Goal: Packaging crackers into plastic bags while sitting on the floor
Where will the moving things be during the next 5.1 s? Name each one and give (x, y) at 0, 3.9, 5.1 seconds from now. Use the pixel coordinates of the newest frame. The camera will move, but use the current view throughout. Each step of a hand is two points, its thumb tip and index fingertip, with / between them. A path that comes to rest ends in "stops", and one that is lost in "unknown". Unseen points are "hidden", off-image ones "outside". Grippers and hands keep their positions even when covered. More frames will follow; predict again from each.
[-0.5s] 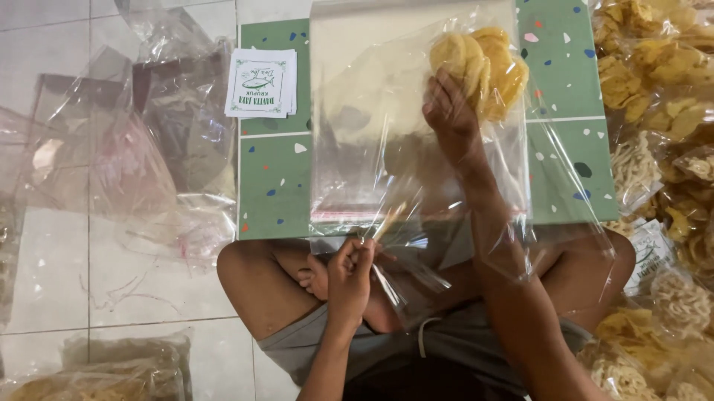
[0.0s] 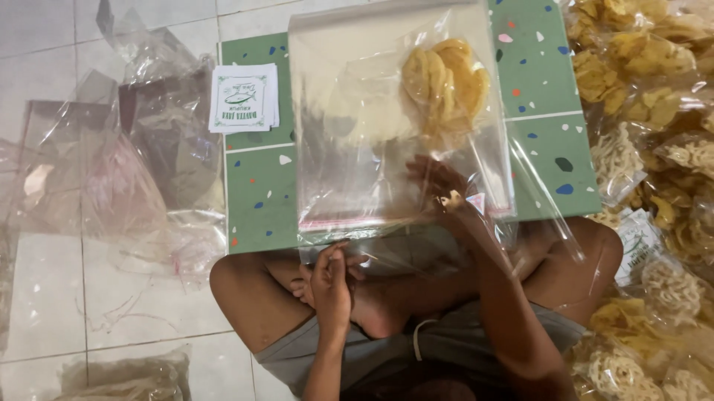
small packet of yellow crackers: hidden (658, 69) (368, 255)
left hand: (338, 251)/(350, 243) (340, 320)/(352, 314) (350, 273)/(329, 241)
right hand: (459, 207)/(449, 200) (666, 159)/outside (443, 276)/(444, 284)

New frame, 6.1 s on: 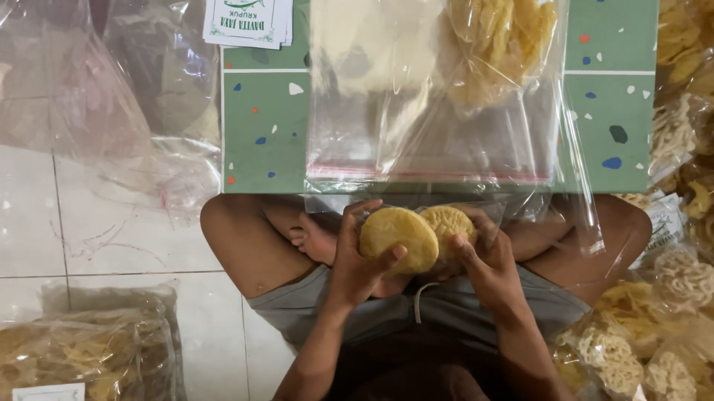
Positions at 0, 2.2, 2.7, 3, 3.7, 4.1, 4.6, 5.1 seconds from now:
large clear plastic bag: (480, 106) (480, 106) (480, 106) (480, 106) (483, 134) (472, 136) (472, 144) (476, 151)
small packet of yellow crackers: (416, 237) (472, 284) (487, 264) (490, 268) (489, 283) (459, 220) (514, 305) (462, 217)
left hand: (401, 251)/(374, 204) (63, 194)/(32, 209) (431, 247)/(434, 227) (415, 240)/(417, 230) (411, 285)/(410, 275) (419, 286)/(423, 281) (416, 291)/(419, 284) (426, 297)/(428, 283)
right hand: (459, 232)/(449, 213) (504, 262)/(493, 244) (522, 249)/(527, 227) (526, 257)/(540, 220) (541, 274)/(534, 247) (538, 255)/(513, 220) (569, 293)/(556, 260) (497, 267)/(511, 231)

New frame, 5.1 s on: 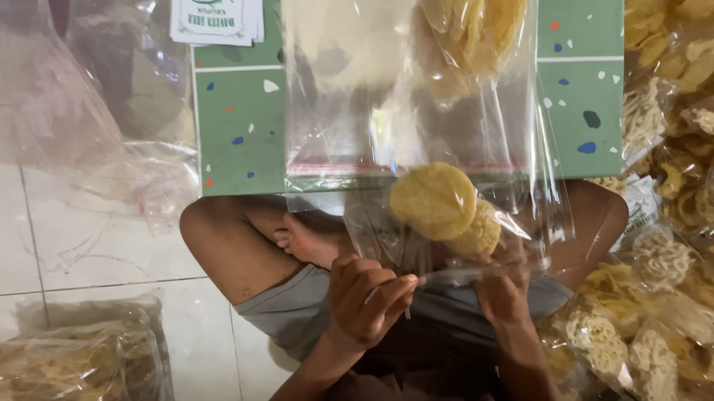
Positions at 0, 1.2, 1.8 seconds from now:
large clear plastic bag: (452, 139) (455, 116) (455, 108)
small packet of yellow crackers: (446, 209) (427, 25) (424, 23)
left hand: (412, 290)/(412, 277) (371, 246)/(355, 232) (356, 191)/(359, 203)
right hand: (483, 257)/(495, 220) (443, 93)/(452, 51) (423, 76)/(405, 60)

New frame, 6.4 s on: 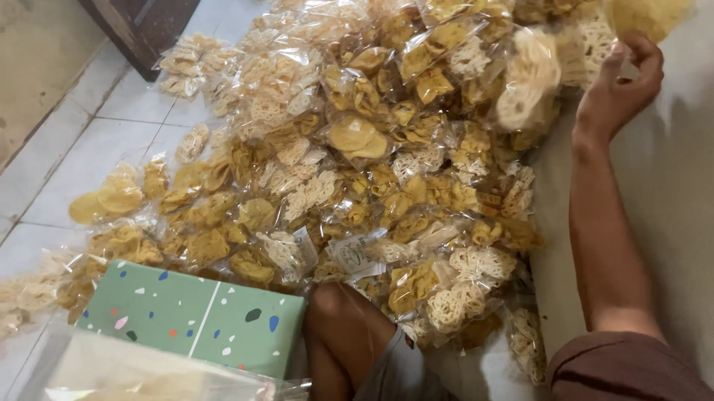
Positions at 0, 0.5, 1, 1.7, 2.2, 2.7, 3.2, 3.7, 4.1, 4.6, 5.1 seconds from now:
small packet of yellow crackers: (647, 17) (354, 175) (247, 348) outside outside outside outside outside outside outside outside
right hand: (618, 49)/(625, 38) (401, 169)/(427, 161) (297, 304)/(288, 276) outside outside outside outside (336, 397)/(328, 398) outside outside outside

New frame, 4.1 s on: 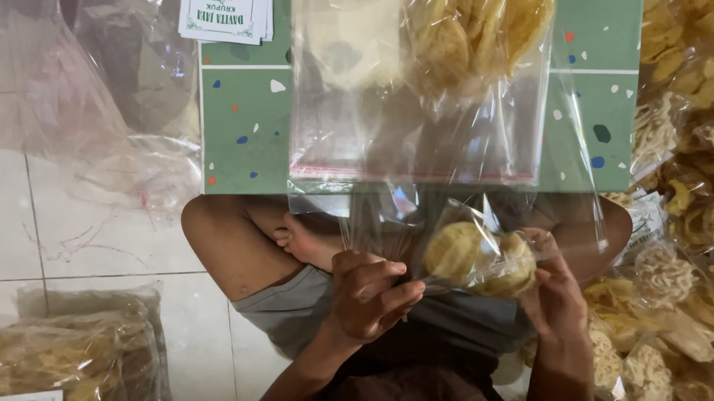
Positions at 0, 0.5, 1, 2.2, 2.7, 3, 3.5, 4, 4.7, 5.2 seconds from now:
large clear plastic bag: (463, 123) (462, 127) (459, 127) (476, 116) (482, 114) (485, 119) (486, 119) (481, 121) (485, 112) (485, 112)
small packet of yellow crackers: (480, 258) (430, 167) (400, 65) (405, 39) (407, 45) (409, 32) (418, 31) (421, 44) stops
left hand: (418, 293)/(418, 285) (428, 290)/(429, 286) (437, 294)/(438, 293) (367, 209)/(372, 213) (372, 193)/(379, 209) (359, 195)/(363, 214) (344, 184)/(352, 204) (338, 202)/(348, 223) (384, 227)/(370, 224) (383, 223)/(369, 221)
right hand: (534, 273)/(524, 232) (467, 212)/(492, 173) (404, 115)/(443, 92) (412, 83)/(441, 75) (386, 126)/(391, 101) (399, 86)/(398, 48) (404, 81)/(398, 54) (432, 216)/(452, 170) (514, 247)/(505, 244) (707, 163)/(707, 166)

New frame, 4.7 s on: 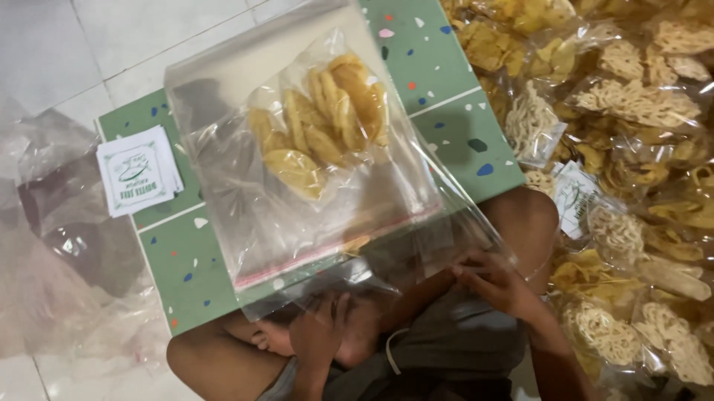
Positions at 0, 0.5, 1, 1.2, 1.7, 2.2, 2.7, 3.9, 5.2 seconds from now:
small packet of yellow crackers: hidden hidden (559, 53) (557, 55) (559, 72) (583, 87) (448, 178) (349, 318) (443, 338)
left hand: (346, 297)/(335, 297) (346, 292)/(336, 294) (345, 288)/(337, 288) (344, 286)/(335, 287) (343, 286)/(339, 286) (336, 308)/(333, 302) (307, 385)/(333, 355) (317, 329)/(317, 302) (352, 351)/(348, 331)
right hand: (457, 273)/(452, 272) (567, 143)/(570, 144) (569, 63)/(590, 16) (553, 78)/(574, 39) (577, 94)/(576, 94) (707, 101)/(698, 101) (520, 208)/(530, 201) (379, 314)/(380, 293) (461, 298)/(445, 284)

